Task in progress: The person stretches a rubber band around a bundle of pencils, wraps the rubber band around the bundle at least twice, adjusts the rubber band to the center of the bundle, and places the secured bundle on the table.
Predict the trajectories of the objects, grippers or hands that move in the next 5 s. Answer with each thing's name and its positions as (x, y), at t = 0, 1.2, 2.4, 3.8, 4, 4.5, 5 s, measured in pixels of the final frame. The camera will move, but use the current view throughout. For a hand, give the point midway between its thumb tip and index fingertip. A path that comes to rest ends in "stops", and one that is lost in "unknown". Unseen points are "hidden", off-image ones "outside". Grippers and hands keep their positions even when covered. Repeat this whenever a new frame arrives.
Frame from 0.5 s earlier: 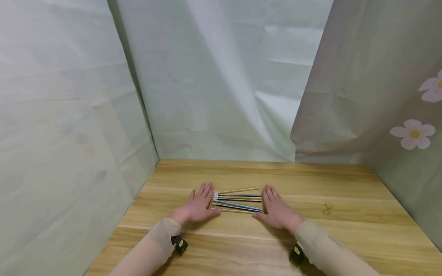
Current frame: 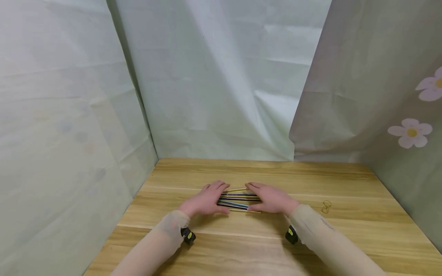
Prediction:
bundle of colored pencils: (237, 200) (238, 198) (237, 200) (237, 200) (237, 200) (236, 199) (238, 186)
left hand: (223, 198) (225, 201) (224, 206) (223, 207) (223, 207) (223, 204) (226, 191)

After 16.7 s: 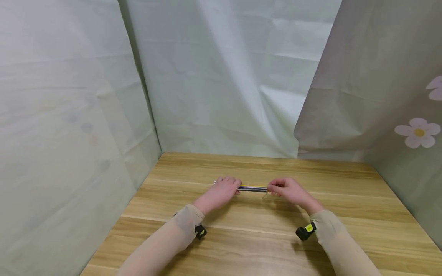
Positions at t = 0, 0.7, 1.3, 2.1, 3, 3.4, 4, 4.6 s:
bundle of colored pencils: (240, 188) (240, 190) (238, 188) (236, 184) (236, 184) (233, 182) (236, 182) (240, 179)
yellow rubber band: (266, 194) (265, 189) (260, 188) (258, 181) (259, 180) (259, 178) (262, 177) (253, 181)
right hand: (260, 188) (258, 187) (255, 185) (251, 189) (255, 189) (259, 186) (259, 186) (245, 203)

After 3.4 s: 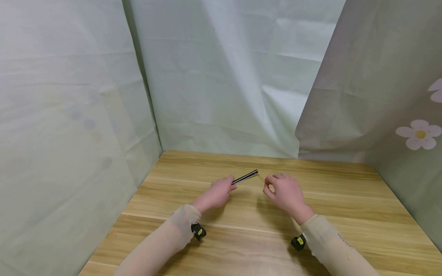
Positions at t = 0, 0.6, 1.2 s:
right hand: (260, 186) (260, 186) (246, 202)

